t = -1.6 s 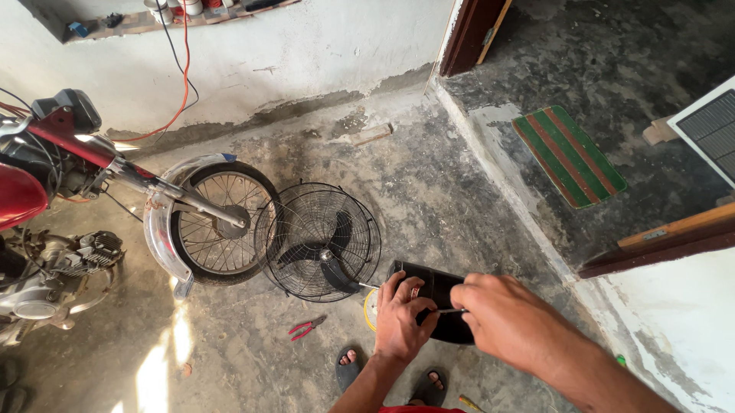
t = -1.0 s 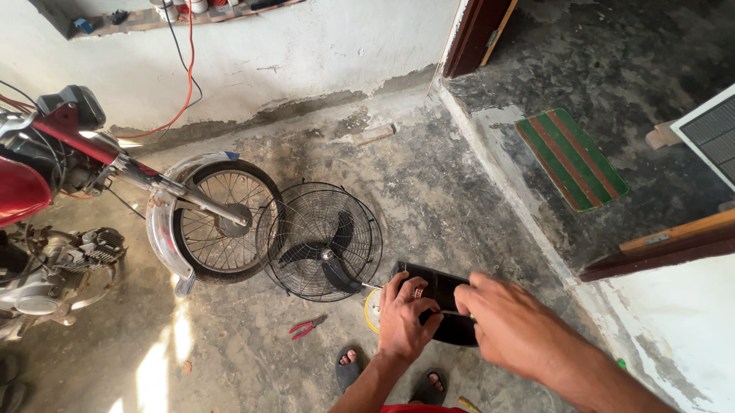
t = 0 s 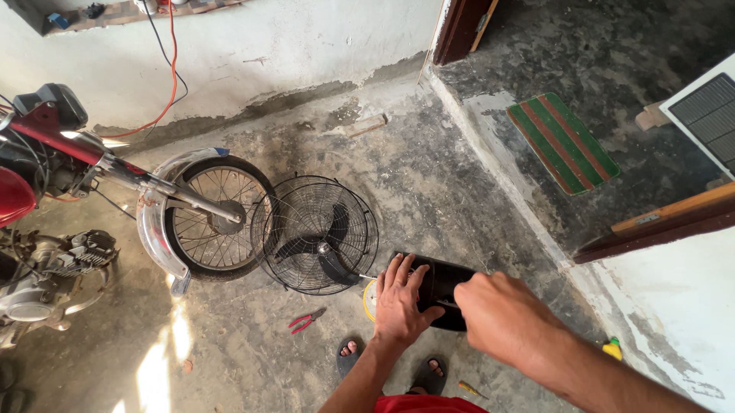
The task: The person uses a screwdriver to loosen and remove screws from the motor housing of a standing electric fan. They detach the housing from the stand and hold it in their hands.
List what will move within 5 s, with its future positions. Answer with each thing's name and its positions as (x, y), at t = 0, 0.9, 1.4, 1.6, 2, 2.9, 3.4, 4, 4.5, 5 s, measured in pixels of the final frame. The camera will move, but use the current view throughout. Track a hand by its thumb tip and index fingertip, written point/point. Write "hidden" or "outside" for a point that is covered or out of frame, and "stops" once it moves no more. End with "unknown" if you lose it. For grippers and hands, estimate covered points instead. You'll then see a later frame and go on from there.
left hand: (439, 315)/(424, 265) (438, 324)/(437, 294) (439, 314)/(436, 297) (437, 310)/(436, 300) (435, 314)/(431, 272) (435, 309)/(434, 301) (437, 316)/(426, 269) stops
right hand: (486, 316)/(477, 309) (485, 343)/(461, 317) (485, 326)/(472, 318) (482, 340)/(463, 327) (476, 337)/(473, 344) (466, 319)/(473, 330) (485, 327)/(473, 325) (500, 332)/(483, 335) (474, 326)/(472, 338) (490, 330)/(483, 345)

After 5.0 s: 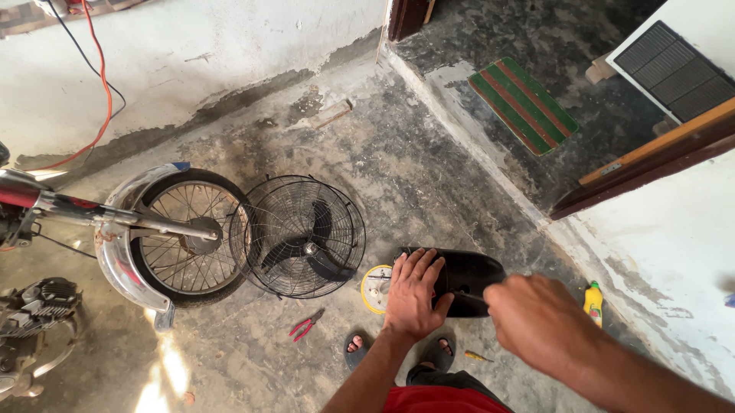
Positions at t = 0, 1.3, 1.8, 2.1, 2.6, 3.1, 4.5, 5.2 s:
black and yellow screwdriver: (483, 298) (484, 295) (510, 291) (537, 272) (516, 251) (520, 208) (460, 157) (394, 183)
black fan motor housing: (452, 282) (449, 281) (452, 281) (452, 282) (463, 278) (455, 273) (482, 282) (488, 308)
left hand: (450, 297)/(439, 257) (445, 295)/(436, 255) (449, 293)/(438, 254) (444, 292)/(434, 256) (448, 271)/(434, 250) (457, 256)/(439, 244) (466, 241)/(446, 249) (444, 242)/(431, 251)
right hand: (519, 311)/(515, 327) (503, 305)/(510, 320) (520, 306)/(524, 309) (534, 284)/(546, 280) (527, 247)/(524, 259) (524, 201)/(524, 216) (456, 148)/(450, 164) (385, 181)/(393, 190)

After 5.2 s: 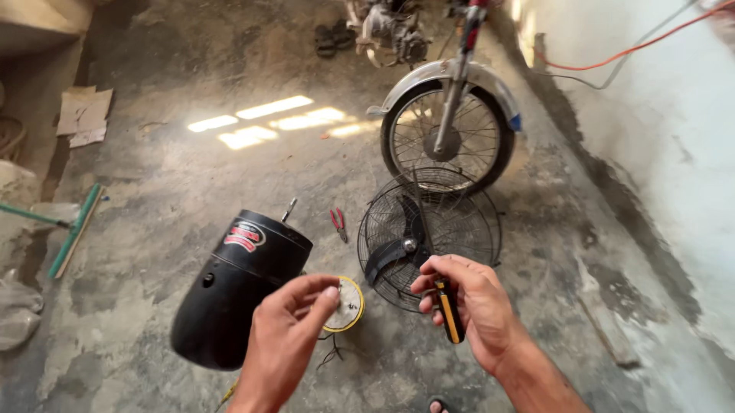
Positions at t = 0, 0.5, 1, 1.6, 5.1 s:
black and yellow screwdriver: (436, 273) (391, 256) (374, 268) (358, 276) hidden
left hand: (334, 292)/(338, 283) (327, 296)/(329, 292) (320, 293)/(312, 287) (319, 301)/(318, 301) (210, 240)/(231, 226)
right hand: (440, 258)/(428, 270) (388, 253)/(382, 259) (366, 266)/(367, 272) (353, 273)/(350, 277) unknown

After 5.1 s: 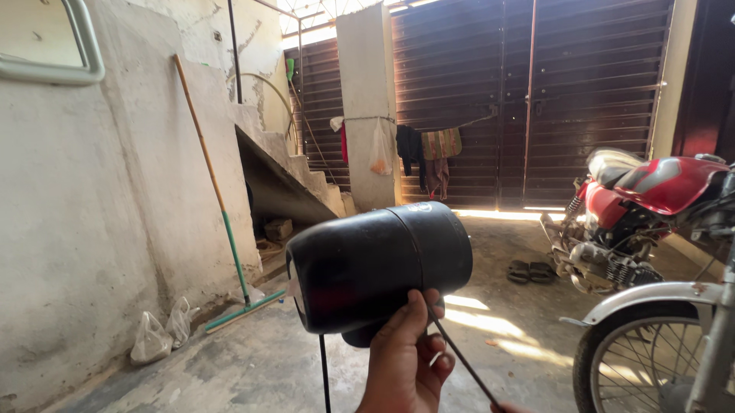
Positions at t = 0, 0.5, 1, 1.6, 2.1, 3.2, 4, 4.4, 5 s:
black and yellow screwdriver: hidden hidden (522, 395) (541, 395) (554, 401) (586, 396) (560, 402) (513, 328) (479, 312)
small metal screw: hidden hidden hidden hidden hidden (443, 306) (432, 319) (430, 312) (440, 312)
left hand: (415, 290)/(435, 298) (433, 295)/(448, 302) (432, 297)/(440, 302) (438, 301)/(445, 304) (433, 305)/(442, 309) (435, 308)/(444, 317) (417, 308)/(424, 315) (421, 308)/(430, 317) (430, 306)/(435, 320)

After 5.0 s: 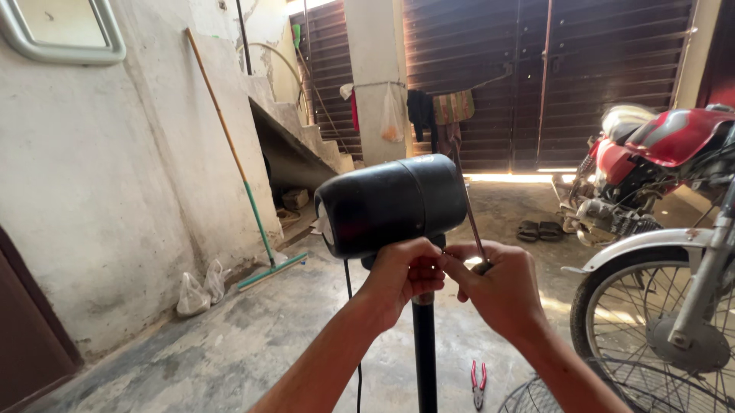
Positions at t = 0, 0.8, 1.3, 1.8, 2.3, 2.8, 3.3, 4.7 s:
black and yellow screwdriver: (481, 252) (511, 234) (479, 234) (462, 230) (457, 232) (448, 223) (462, 221) (489, 237)
black fan motor housing: (392, 205) (417, 204) (417, 213) (421, 212) (421, 212) (420, 208) (415, 210) (406, 208)
left hand: (434, 247)/(438, 260) (447, 211)/(439, 192) (436, 243)/(427, 175) (438, 237)/(429, 176) (438, 237)/(430, 174) (432, 239)/(430, 171) (427, 241)/(432, 171) (439, 236)/(429, 168)
right hand: (443, 261)/(448, 253) (468, 248)/(467, 243) (458, 247)/(461, 237) (450, 240)/(453, 234) (449, 241)/(451, 236) (450, 235)/(451, 246) (449, 227)/(446, 250) (460, 230)/(463, 254)

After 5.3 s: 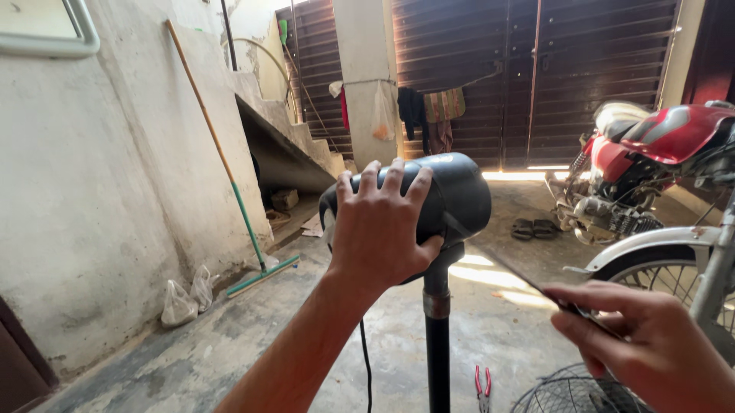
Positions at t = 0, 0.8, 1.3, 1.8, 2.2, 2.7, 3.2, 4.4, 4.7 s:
black and yellow screwdriver: (551, 298) (560, 309) (559, 304) (557, 297) (558, 300) (560, 307) (571, 291) (575, 277) (579, 281)
left hand: (436, 243)/(423, 166) (430, 245)/(418, 168) (423, 252)/(411, 176) (427, 253)/(414, 176) (422, 254)/(418, 182) (435, 255)/(435, 253) (432, 246)/(436, 252) (437, 243)/(438, 244) (438, 245)/(436, 245)
right hand: (558, 323)/(547, 293) (560, 330)/(555, 306) (556, 318)/(550, 295) (553, 318)/(549, 293) (557, 317)/(548, 293) (554, 320)/(558, 299) (571, 313)/(578, 296) (588, 274)/(588, 275) (579, 298)/(589, 271)

